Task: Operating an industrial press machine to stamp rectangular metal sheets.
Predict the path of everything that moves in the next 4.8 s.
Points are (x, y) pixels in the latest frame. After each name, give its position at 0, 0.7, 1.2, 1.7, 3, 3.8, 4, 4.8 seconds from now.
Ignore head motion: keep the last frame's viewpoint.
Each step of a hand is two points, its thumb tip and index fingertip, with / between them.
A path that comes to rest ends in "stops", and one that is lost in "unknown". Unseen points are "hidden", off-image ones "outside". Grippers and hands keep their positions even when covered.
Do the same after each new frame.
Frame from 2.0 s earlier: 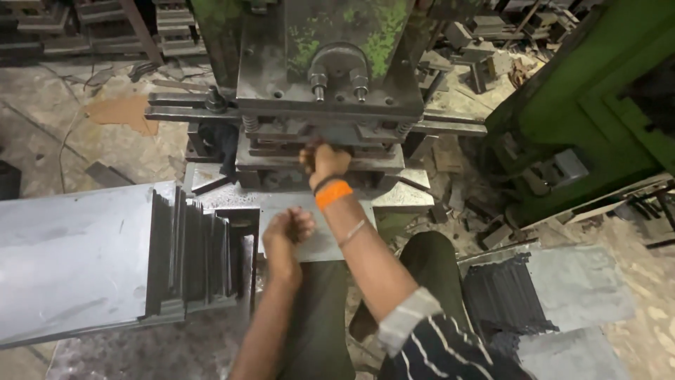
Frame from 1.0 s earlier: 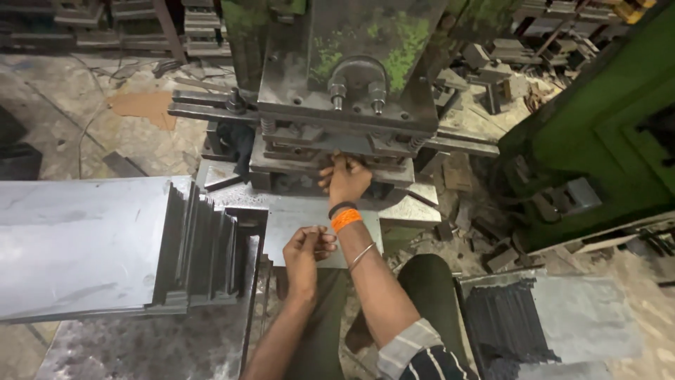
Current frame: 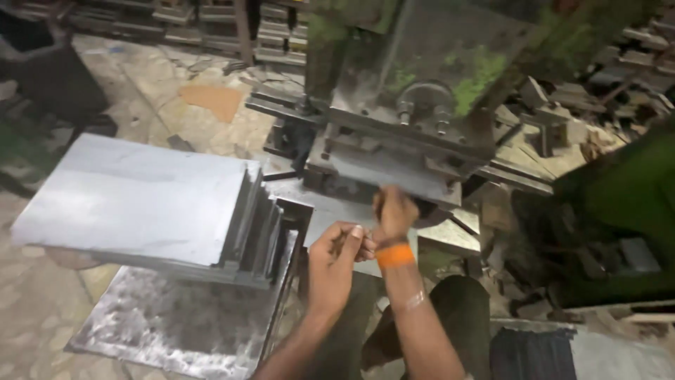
rectangular metal sheet: (388, 172) (341, 235) stops
rectangular metal sheet: (137, 201) (213, 225) (282, 218) (381, 210) (394, 157) (397, 159) (397, 163) (364, 217)
left hand: (357, 234)/(366, 235) (269, 212)/(228, 182) (218, 223)/(172, 184) (331, 215)/(320, 195) (343, 241)/(352, 238) (356, 245)/(364, 243) (356, 245)/(364, 245) (233, 194)/(224, 161)
right hand: (391, 187)/(380, 200) (310, 259)/(304, 240) (346, 259)/(345, 226) (403, 253)/(406, 237) (398, 170)/(389, 170) (396, 171)/(385, 179) (398, 170)/(388, 179) (368, 247)/(357, 264)

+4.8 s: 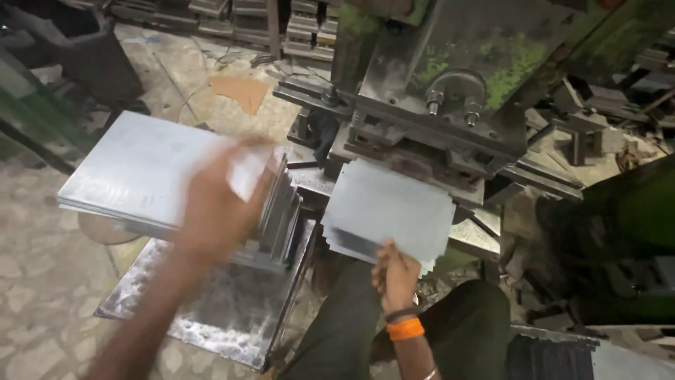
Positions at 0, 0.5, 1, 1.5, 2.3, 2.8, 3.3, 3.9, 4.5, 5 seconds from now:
rectangular metal sheet: (390, 211) (363, 237) (363, 237) (363, 237) (363, 237) (363, 237) (363, 237) (363, 237) (363, 237) hidden
rectangular metal sheet: (153, 169) (164, 175) (194, 180) (360, 229) (413, 168) (426, 157) (426, 160) (419, 167) (397, 209) (372, 235)
rectangular metal sheet: hidden hidden hidden (169, 189) (169, 189) (169, 189) (169, 189) (169, 189) (169, 189) (211, 205)
left hand: (273, 174)/(267, 144) (262, 184)/(230, 158) (199, 180)/(149, 164) (327, 274)/(302, 228) (361, 227)/(370, 225) (396, 248)/(399, 246) (398, 254)/(405, 254) (390, 260)/(398, 255) (335, 213)/(340, 197) (257, 195)/(209, 163)
right hand: (392, 241)/(380, 257) (272, 239)/(265, 222) (255, 206)/(261, 207) (450, 239)/(451, 231) (412, 169)/(404, 178) (419, 169)/(409, 169) (419, 173)/(413, 179) (417, 173)/(406, 182) (389, 243)/(383, 247) (271, 246)/(263, 232)

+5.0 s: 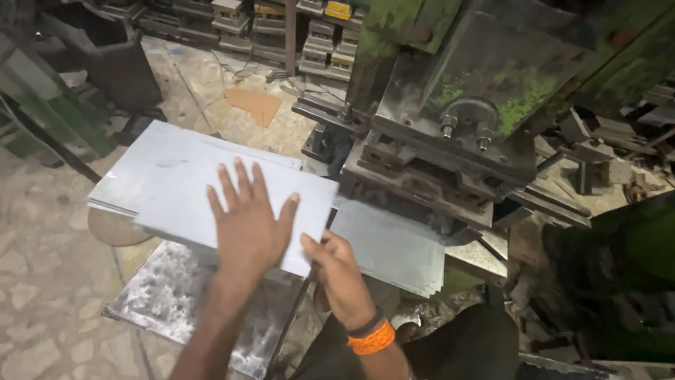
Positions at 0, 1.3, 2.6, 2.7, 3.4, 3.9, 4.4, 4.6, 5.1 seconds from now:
rectangular metal sheet: (241, 206) (431, 181) (451, 177) (452, 177) (434, 190) (401, 245) stops
rectangular metal sheet: (148, 169) (148, 169) (148, 169) (148, 169) (148, 169) (148, 169) (199, 188) (270, 205) (376, 241)
left hand: (292, 196)/(250, 166) (381, 228)/(379, 221) (393, 265)/(396, 260) (393, 266)/(397, 261) (396, 275)/(402, 261) (266, 182)/(227, 153) (250, 186)/(225, 159) (211, 201)/(186, 171) (325, 265)/(286, 220)
right hand: (304, 243)/(295, 230) (427, 181)/(419, 189) (437, 186)/(428, 191) (438, 185)/(428, 191) (430, 216)/(429, 222) (365, 257)/(357, 273) (275, 220)/(278, 231) (353, 224)/(348, 226) (435, 262)/(444, 259)

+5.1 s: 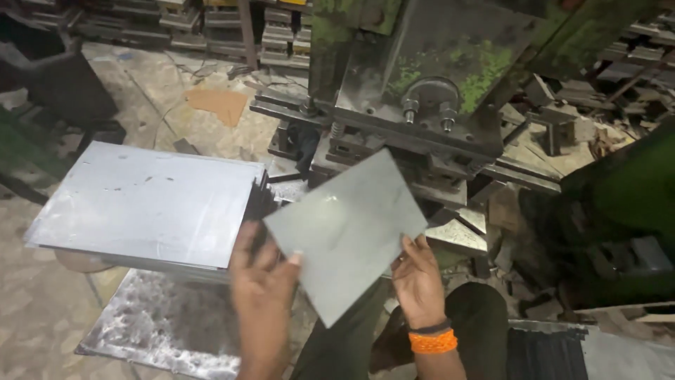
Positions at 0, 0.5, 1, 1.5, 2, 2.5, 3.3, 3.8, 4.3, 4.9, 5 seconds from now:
rectangular metal sheet: (346, 234) (388, 209) (399, 160) (407, 162) (405, 162) (402, 165) (348, 234) (378, 248) stops
rectangular metal sheet: (142, 205) (142, 205) (142, 205) (142, 205) (142, 205) (142, 205) (142, 205) (240, 208) (358, 229) (386, 185) (387, 172)
left hand: (294, 268)/(249, 227) (319, 194)/(337, 193) (362, 235)/(375, 236) (371, 253)/(379, 252) (375, 268)/(384, 267) (378, 271)/(385, 269) (185, 189)/(137, 165) (178, 207)/(123, 175) (304, 263)/(294, 234) (322, 224)/(345, 224) (341, 243)/(356, 242)
right hand: (409, 245)/(418, 241) (410, 247)/(419, 266) (394, 169)/(387, 169) (405, 167)/(397, 175) (403, 175)/(393, 180) (399, 177)/(394, 175) (347, 247)/(347, 275) (325, 237)/(323, 217) (458, 246)/(412, 231) (391, 206)/(400, 211) (396, 177)/(389, 187)

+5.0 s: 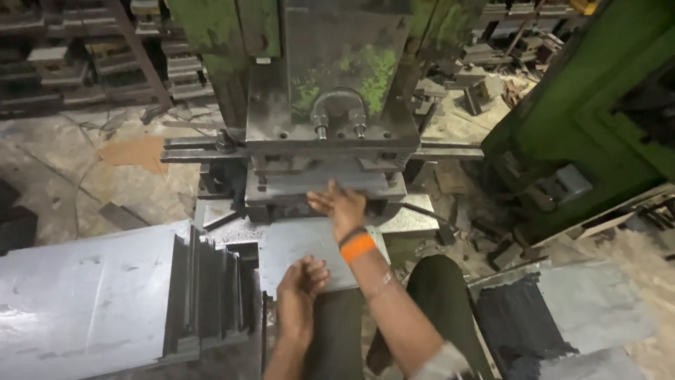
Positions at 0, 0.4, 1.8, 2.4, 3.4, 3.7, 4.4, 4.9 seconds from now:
rectangular metal sheet: (325, 179) (332, 165) (339, 169) (335, 181) (296, 264) stops
rectangular metal sheet: (79, 306) (79, 306) (79, 306) (79, 306) (185, 272) (283, 254) (328, 197) (325, 167)
left hand: (297, 266)/(312, 259) (341, 281)/(349, 274) (355, 290)/(360, 282) (351, 287)/(355, 283) (200, 278)/(161, 249) (219, 324)/(190, 281) (276, 221)/(277, 215) (325, 264)/(330, 261)
right hand: (332, 183)/(329, 194) (338, 174)/(329, 173) (338, 181)/(332, 186) (339, 189)/(336, 195) (248, 304)/(237, 294) (367, 258)/(367, 255) (342, 218)/(344, 223) (332, 177)/(325, 179)

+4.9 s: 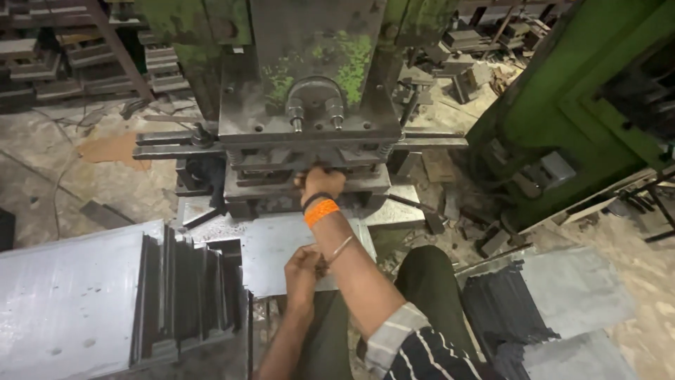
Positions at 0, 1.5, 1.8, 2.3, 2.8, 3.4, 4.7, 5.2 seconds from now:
rectangular metal sheet: (314, 156) (319, 164) (317, 170) (306, 223) (249, 304) stops
rectangular metal sheet: (63, 308) (63, 308) (63, 308) (63, 308) (63, 308) (64, 308) (176, 259) (292, 246)
left hand: (316, 254)/(322, 250) (328, 264)/(334, 258) (326, 264)/(334, 257) (293, 310)/(295, 294) (94, 284)/(17, 279) (25, 315)/outside (136, 297)/(46, 307) (223, 313)/(171, 285)
right hand: (321, 166)/(314, 168) (319, 173)/(314, 184) (322, 177)/(316, 174) (324, 253)/(320, 263) (211, 294)/(202, 300) (134, 328)/(138, 331) (235, 296)/(228, 270) (323, 280)/(322, 261)

